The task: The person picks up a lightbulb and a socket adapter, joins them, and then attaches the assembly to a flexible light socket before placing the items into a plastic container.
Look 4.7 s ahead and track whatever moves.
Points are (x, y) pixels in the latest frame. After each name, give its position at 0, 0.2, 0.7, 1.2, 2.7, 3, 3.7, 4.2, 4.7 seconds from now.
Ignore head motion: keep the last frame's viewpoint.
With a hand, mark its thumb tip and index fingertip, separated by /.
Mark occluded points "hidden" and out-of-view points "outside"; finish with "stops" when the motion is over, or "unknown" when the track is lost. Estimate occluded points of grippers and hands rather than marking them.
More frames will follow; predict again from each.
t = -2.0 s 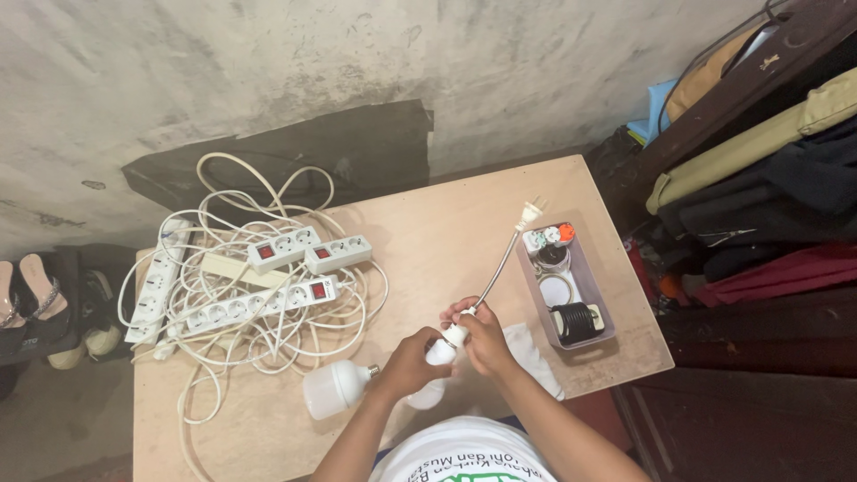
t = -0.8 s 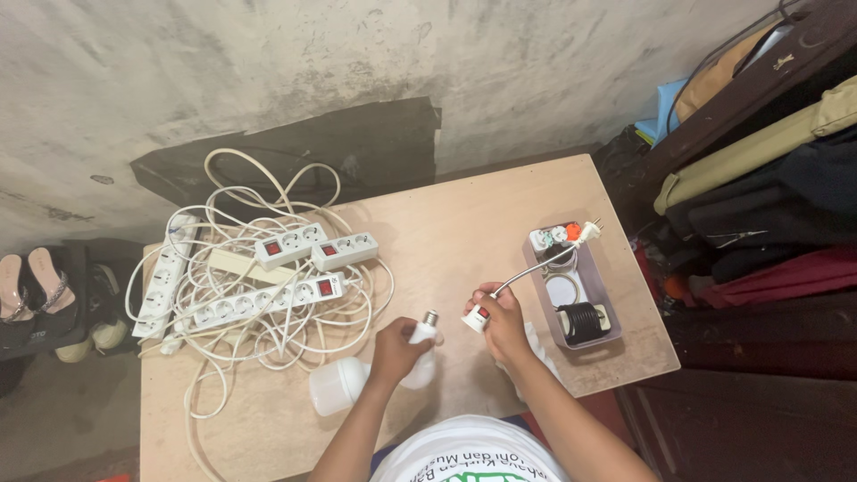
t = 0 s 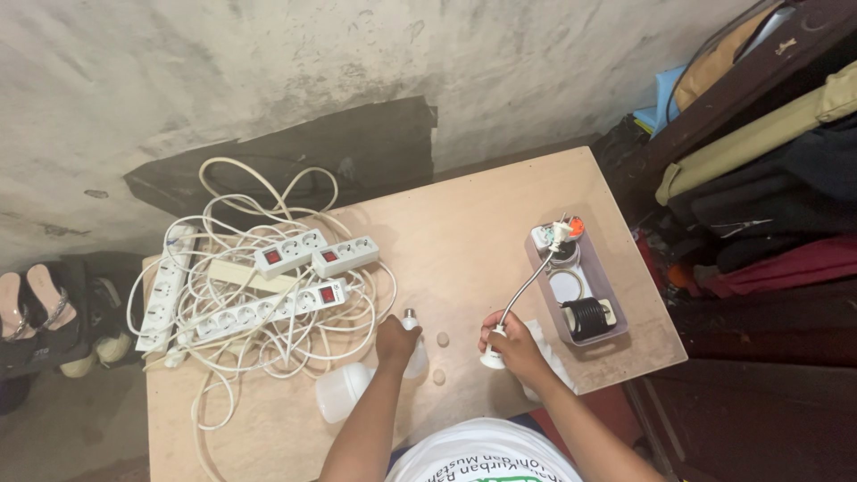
small white light bulb: (414, 351) (415, 349) (425, 389) stops
flexible gooseneck light socket with plug: (524, 287) (519, 287) (472, 304) (445, 358) (521, 322) (494, 324) (489, 331) (482, 345) (472, 383)
left hand: (421, 328)/(402, 328) (419, 327)/(400, 327) (417, 299)/(430, 299) (393, 301)/(429, 307) (502, 353)/(492, 325) (502, 341)/(496, 316) (502, 343)/(483, 329) (501, 349)/(474, 338) (499, 406)/(477, 394)
right hand: (484, 335)/(486, 328) (481, 340)/(481, 330) (469, 362)/(464, 358) (471, 403)/(466, 405) (539, 329)/(525, 303) (509, 329)/(502, 303) (512, 333)/(480, 317) (495, 342)/(468, 331) (490, 362)/(466, 341)

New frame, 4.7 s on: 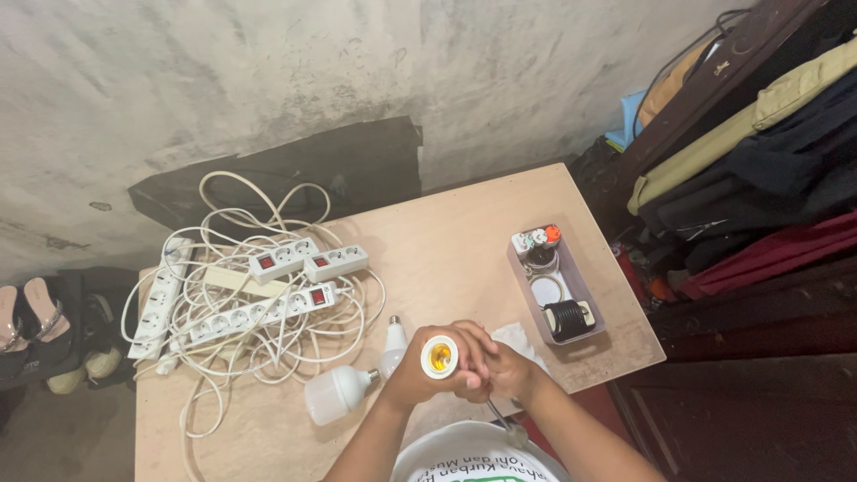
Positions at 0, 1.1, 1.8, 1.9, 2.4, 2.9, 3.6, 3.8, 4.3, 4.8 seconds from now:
flexible gooseneck light socket with plug: (455, 371) (422, 344) (426, 369) (427, 369) (428, 370) (388, 377) (414, 345) (417, 350) (422, 358) (403, 359)
white cloth: (518, 345) (518, 345) (506, 353) (505, 354) (492, 345) (483, 333) (491, 355) (505, 351) (502, 360) (497, 356)
left hand: (478, 382)/(458, 372) (459, 340)/(443, 338) (461, 372)/(442, 366) (464, 371)/(444, 365) (464, 371)/(444, 365) (457, 366)/(447, 359) (458, 340)/(437, 339) (461, 344)/(435, 343) (467, 358)/(442, 354) (464, 367)/(451, 362)
right hand: (474, 355)/(451, 338) (476, 320)/(474, 306) (496, 353)/(527, 333) (495, 357)/(522, 334) (489, 350)/(487, 321) (479, 361)/(473, 326) (488, 363)/(487, 337) (496, 348)/(503, 330) (495, 338)/(507, 303) (457, 356)/(463, 352)

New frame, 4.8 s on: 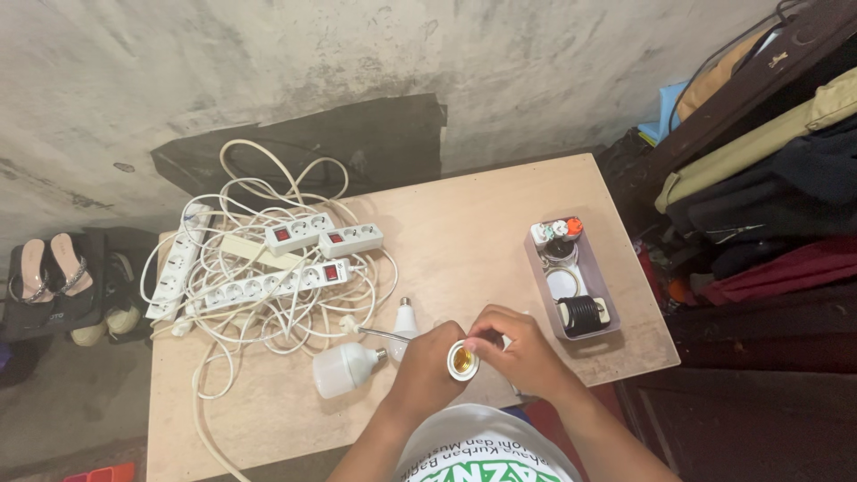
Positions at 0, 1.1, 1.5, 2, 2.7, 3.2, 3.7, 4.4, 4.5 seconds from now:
flexible gooseneck light socket with plug: (412, 343) (427, 330) (440, 322) (454, 326) (464, 343) (467, 341) (467, 328) (464, 316) (464, 316)
left hand: (473, 357)/(461, 350) (377, 295)/(381, 299) (389, 313)/(392, 293) (398, 303)/(391, 292) (421, 369)/(427, 351) (443, 351)/(424, 365) (440, 338)/(432, 359) (426, 330)/(432, 348) (424, 330)/(430, 348)
right hand: (467, 345)/(473, 341) (435, 353)/(435, 334) (461, 339)/(453, 345) (477, 351)/(463, 343) (511, 355)/(501, 343) (496, 347)/(506, 346) (494, 333)/(501, 331) (513, 328)/(518, 317) (513, 329)/(519, 315)

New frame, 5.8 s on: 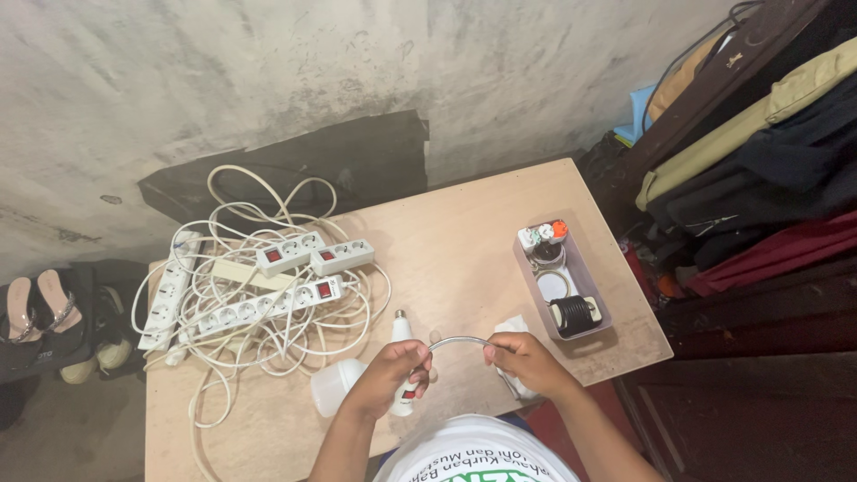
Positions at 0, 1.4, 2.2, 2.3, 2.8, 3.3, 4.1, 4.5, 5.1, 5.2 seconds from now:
flexible gooseneck light socket with plug: (458, 339) (458, 308) (458, 305) (457, 306) (459, 309) (457, 328) (455, 327) (447, 312) (433, 307) (427, 303)
left hand: (424, 347)/(424, 368) (429, 321)/(440, 337) (428, 319)/(442, 334) (427, 319)/(442, 333) (433, 331)/(450, 337) (439, 333)/(448, 351) (436, 340)/(452, 337) (421, 347)/(433, 340) (408, 323)/(417, 333) (403, 319)/(410, 329)
right hand: (486, 351)/(491, 367) (491, 324)/(485, 342) (495, 322)/(480, 339) (495, 322)/(474, 338) (491, 324)/(477, 338) (479, 324)/(475, 346) (483, 336)/(467, 337) (479, 346)/(467, 314) (488, 378)/(448, 359) (475, 376)/(449, 355)

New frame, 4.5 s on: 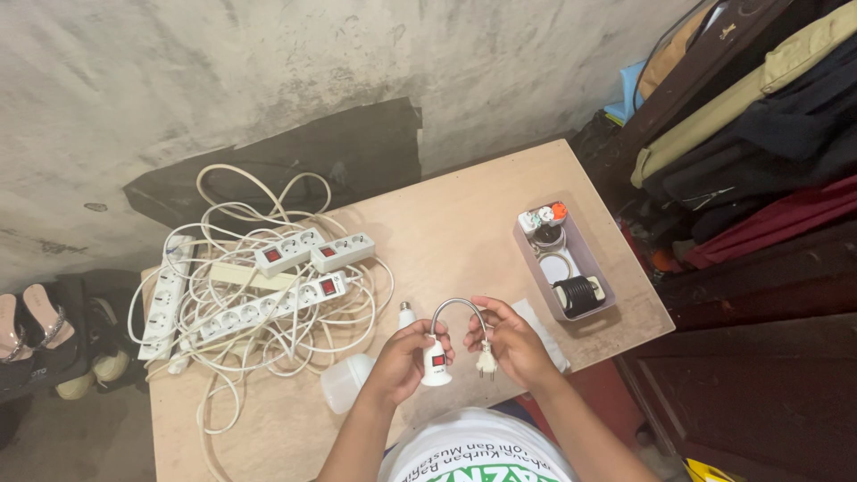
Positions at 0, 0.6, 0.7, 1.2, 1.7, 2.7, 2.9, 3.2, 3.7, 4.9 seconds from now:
flexible gooseneck light socket with plug: (454, 301) (440, 297) (433, 293) (434, 307) (436, 311) (447, 315) (450, 314) (452, 313) (450, 311) (463, 321)
left hand: (430, 338)/(442, 330) (416, 314)/(426, 323) (410, 311)/(418, 320) (412, 314)/(424, 325) (418, 316)/(430, 323) (438, 312)/(450, 323) (441, 308)/(447, 322) (443, 311)/(450, 324) (467, 321)/(449, 323) (456, 342)/(459, 326)
right hand: (488, 334)/(474, 302) (500, 364)/(458, 348) (487, 363)/(459, 343) (469, 380)/(450, 364) (470, 378)/(457, 355) (456, 359)/(458, 333) (457, 358)/(460, 332) (457, 348)/(458, 330) (457, 335)/(459, 326) (456, 353)/(454, 291)

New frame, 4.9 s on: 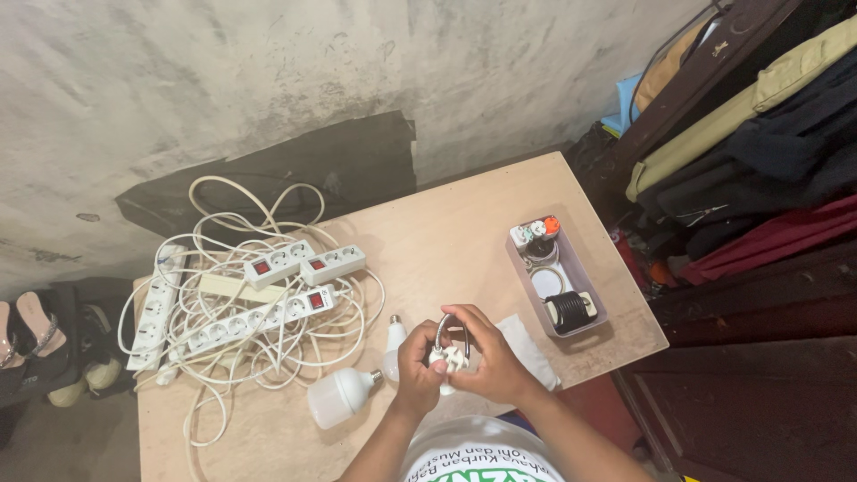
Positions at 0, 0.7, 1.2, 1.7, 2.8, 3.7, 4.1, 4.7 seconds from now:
left hand: (442, 363)/(446, 344) (431, 338)/(441, 348) (435, 338)/(440, 347) (433, 336)/(440, 347) (444, 336)/(441, 328) (446, 333)/(449, 320) (439, 336)/(437, 333) (415, 344)/(430, 328)
right hand: (443, 373)/(441, 309) (444, 351)/(438, 317) (450, 348)/(441, 314) (448, 346)/(439, 316) (445, 368)/(442, 309) (453, 353)/(441, 309) (447, 367)/(432, 315) (439, 370)/(442, 306)

